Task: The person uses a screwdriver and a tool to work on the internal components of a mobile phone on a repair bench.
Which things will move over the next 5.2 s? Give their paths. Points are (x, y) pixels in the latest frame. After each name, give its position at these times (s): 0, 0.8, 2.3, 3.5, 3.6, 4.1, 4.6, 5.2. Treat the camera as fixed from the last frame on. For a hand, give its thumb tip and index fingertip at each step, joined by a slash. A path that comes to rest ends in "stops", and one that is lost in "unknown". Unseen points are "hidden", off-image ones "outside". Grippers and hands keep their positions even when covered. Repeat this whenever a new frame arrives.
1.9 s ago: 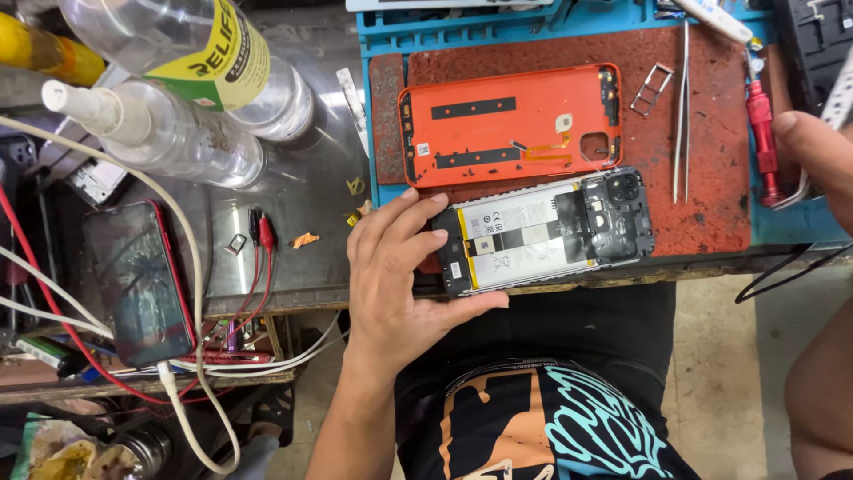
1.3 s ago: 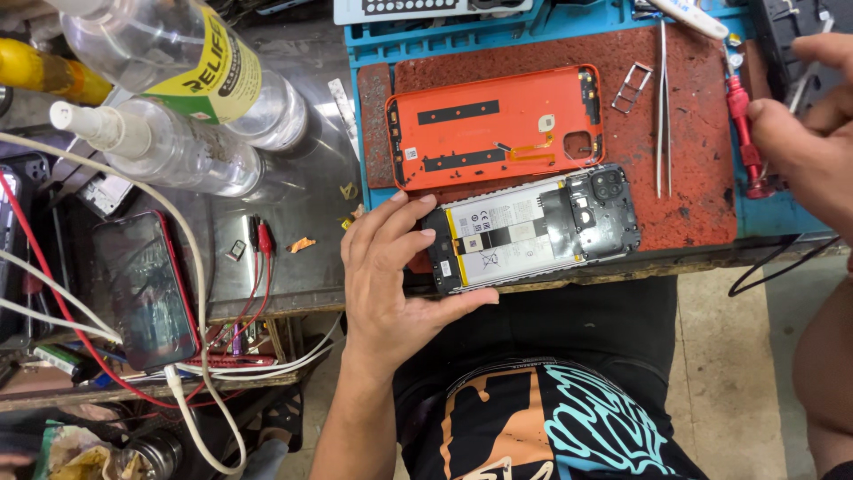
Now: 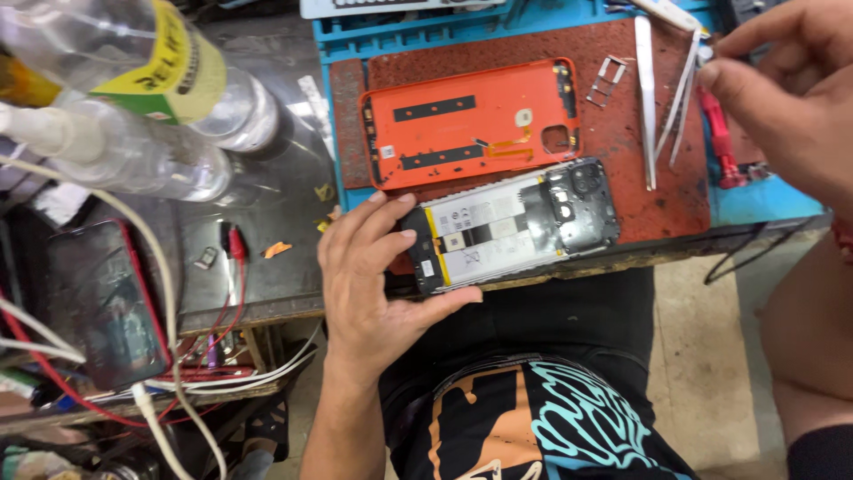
red precision screwdriver: (716, 123) (716, 123) (736, 165) (590, 274) (589, 274) (537, 274) (519, 292) (545, 270)
opened phone with exposed battery: (513, 227) (518, 223) (519, 221) (522, 219) (522, 219) (521, 209) stops
left hand: (479, 294)/(406, 237) (479, 295)/(403, 238) (479, 292)/(402, 231) (479, 294)/(405, 230) (478, 294)/(404, 230) (477, 284)/(402, 223) stops
right hand: (720, 80)/(738, 70) (706, 161)/(716, 120) (715, 172)/(728, 148) (610, 251)/(644, 231) (608, 250)/(641, 230) (603, 237)/(642, 224) (598, 265)/(612, 244) (629, 254)/(621, 215)

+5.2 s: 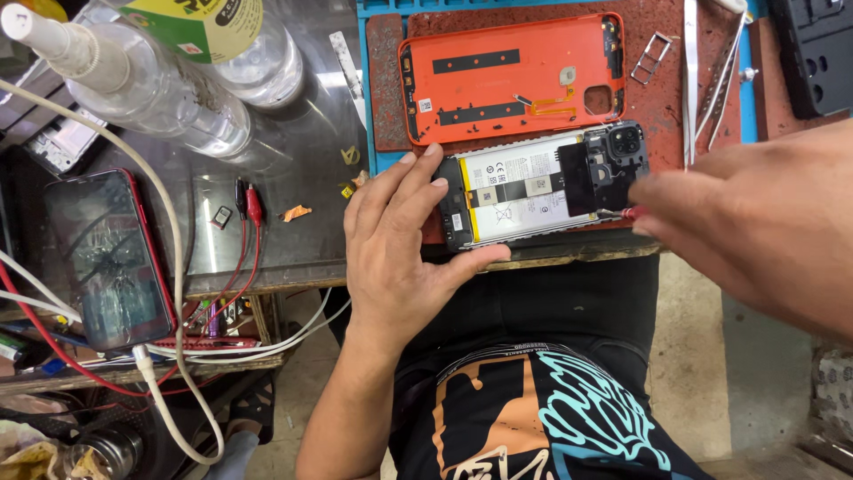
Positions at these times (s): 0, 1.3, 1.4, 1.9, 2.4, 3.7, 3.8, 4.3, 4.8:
red precision screwdriver: (634, 213) (649, 221) (639, 220) (648, 210) (714, 149) (605, 213) (572, 228) (508, 219) (502, 217)
opened phone with exposed battery: (545, 185) (547, 190) (545, 190) (541, 194) (546, 179) (546, 179) (546, 179) (543, 157) (536, 156)
left hand: (506, 255)/(438, 185) (508, 261)/(441, 192) (508, 261)/(441, 192) (516, 272)/(451, 201) (561, 174)/(556, 142) (483, 268)/(431, 183) (484, 260)/(423, 167) (485, 257)/(418, 159) (486, 257)/(419, 159)
right hand: (662, 234)/(652, 197) (659, 252)/(648, 198) (667, 242)/(651, 206) (680, 222)/(669, 210) (685, 179)/(690, 146) (614, 234)/(615, 208) (579, 252)/(580, 219) (524, 246)/(526, 213) (531, 225)/(577, 208)

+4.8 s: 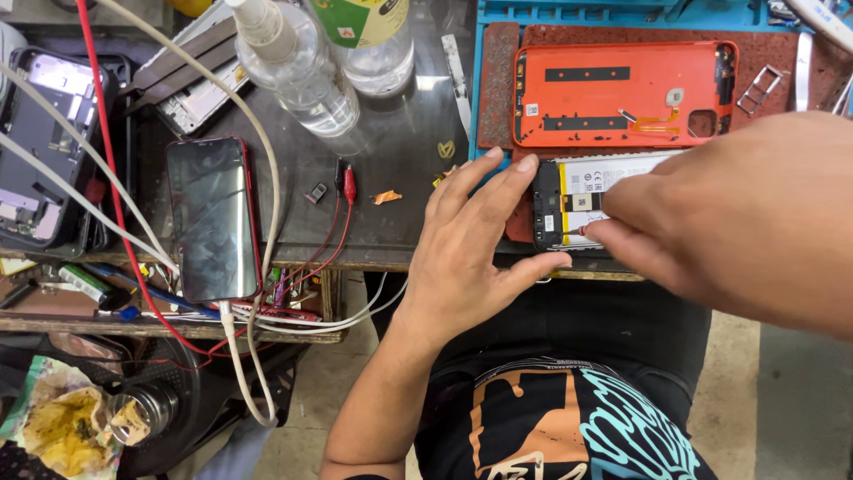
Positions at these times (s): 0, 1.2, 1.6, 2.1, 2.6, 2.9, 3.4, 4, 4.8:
red precision screwdriver: (584, 231) hidden (565, 243) (580, 239) (597, 236) (685, 241) (795, 254) outside hidden
straight metal tweezers: (802, 77) (802, 77) (802, 77) (802, 77) (802, 77) (802, 77) (802, 77) (802, 77) (763, 100)
opened phone with exposed battery: (616, 181) (577, 185) (595, 182) (597, 183) (586, 195) (603, 198) (627, 214) (653, 195) (638, 198)
left hand: (564, 265)/(527, 163) (566, 268)/(528, 166) (561, 269)/(525, 168) (560, 271)/(525, 171) (551, 258)/(542, 213) (544, 227)/(538, 211) (530, 150)/(554, 127) (554, 231)/(543, 170) (557, 260)/(531, 160)
right hand: (614, 241)/(660, 232) (612, 280)/(592, 221) (627, 276)/(599, 238) (619, 278)/(616, 240) (645, 254)/(599, 222) (679, 250)/(648, 222) (804, 264)/(805, 249) outside (770, 154)/(813, 92)

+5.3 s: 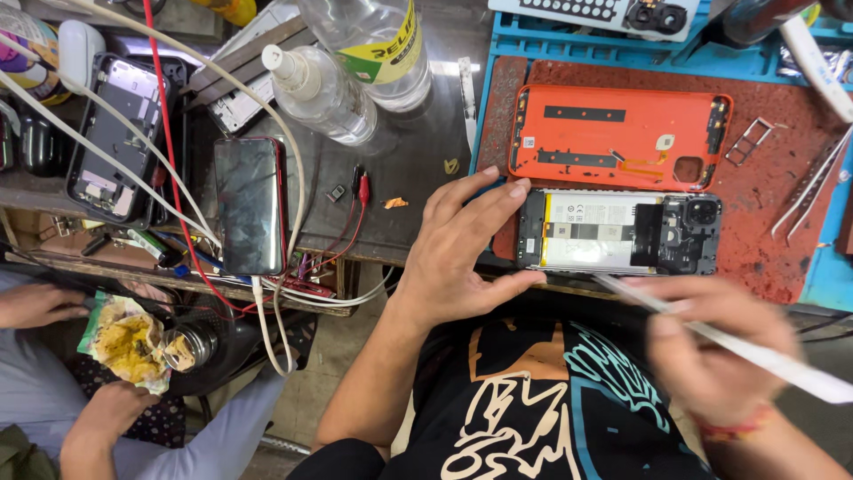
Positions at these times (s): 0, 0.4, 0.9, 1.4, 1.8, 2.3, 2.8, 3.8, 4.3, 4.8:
straight metal tweezers: (720, 339) (614, 333) (618, 323) (576, 342) (555, 320) (539, 295) (535, 286) (545, 296) (545, 295) (551, 308)
left hand: (540, 277)/(520, 187) (536, 278)/(517, 190) (535, 277)/(516, 188) (538, 275)/(518, 189) (535, 273)/(522, 190) (515, 272)/(517, 190) (516, 269)/(514, 187) (513, 274)/(547, 257) (551, 257)/(556, 248) (547, 257)/(552, 251)
right hand: (666, 317)/(686, 307) (562, 300)/(591, 302) (559, 292)/(578, 285) (546, 312)/(544, 306) (538, 303)/(528, 303) (534, 304)/(520, 299) (528, 304)/(518, 293) (536, 303)/(521, 293) stops

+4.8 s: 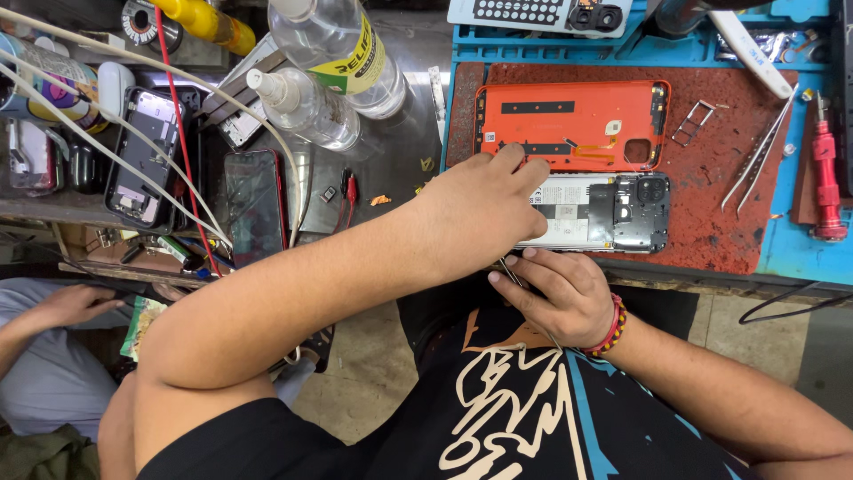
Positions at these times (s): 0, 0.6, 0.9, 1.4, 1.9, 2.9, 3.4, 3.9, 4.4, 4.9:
straight metal tweezers: (520, 284) (529, 304) (527, 296) (510, 270) (506, 266) (552, 301) (535, 292) (510, 282) (514, 273) (519, 274)
black phone speaker module: hidden (496, 227) (489, 206) (489, 206) (489, 206) (489, 206) (489, 206) (489, 206) (489, 206) (496, 201)
left hand: (514, 237)/(520, 232) (479, 255)/(520, 206) (485, 254)/(507, 179) (483, 250)/(503, 168) (482, 249)/(497, 163) (491, 251)/(494, 154) (490, 253)/(491, 158) (489, 246)/(491, 150) (488, 245)/(496, 155) (486, 222)/(499, 187)
right hand: (513, 287)/(492, 274) (515, 291)/(501, 273) (512, 286)/(504, 272) (506, 279)/(486, 264) (503, 279)/(486, 263) (525, 275)/(534, 266) (522, 280)/(517, 270) (494, 288)/(492, 261) (509, 290)/(499, 267) (512, 292)/(503, 276)

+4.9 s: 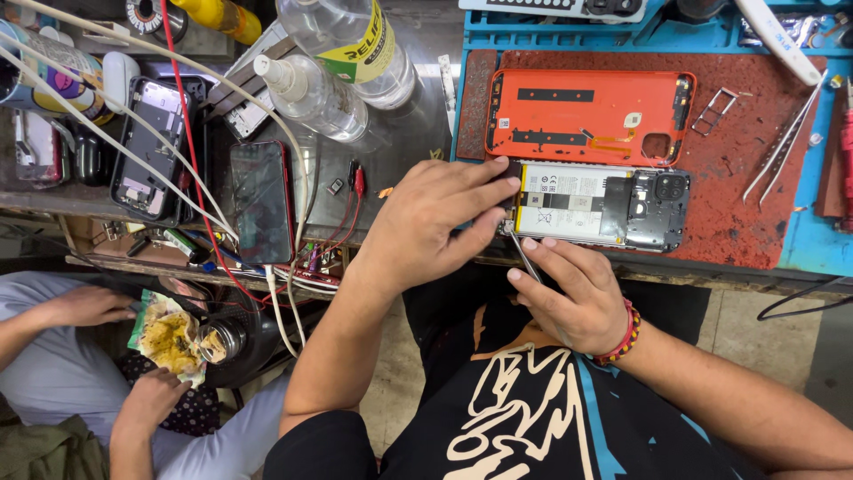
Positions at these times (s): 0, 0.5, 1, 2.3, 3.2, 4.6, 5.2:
straight metal tweezers: (530, 269) (527, 268) (524, 271) (579, 319) (717, 333) (706, 321) (733, 322)
black phone speaker module: (509, 195) (488, 135) (539, 90) (581, 98) stops
left hand: (497, 216)/(511, 181) (461, 131)/(465, 115) (513, 57)/(518, 53) (569, 169)/(574, 145) (638, 262)/(662, 198) (599, 230)/(645, 203) (612, 226)/(647, 196)
right hand: (523, 287)/(514, 271) (521, 290)/(513, 273) (523, 293)/(514, 276) (555, 310)/(554, 297) (691, 296)/(712, 293) (666, 292)/(698, 290) (689, 301)/(726, 292)

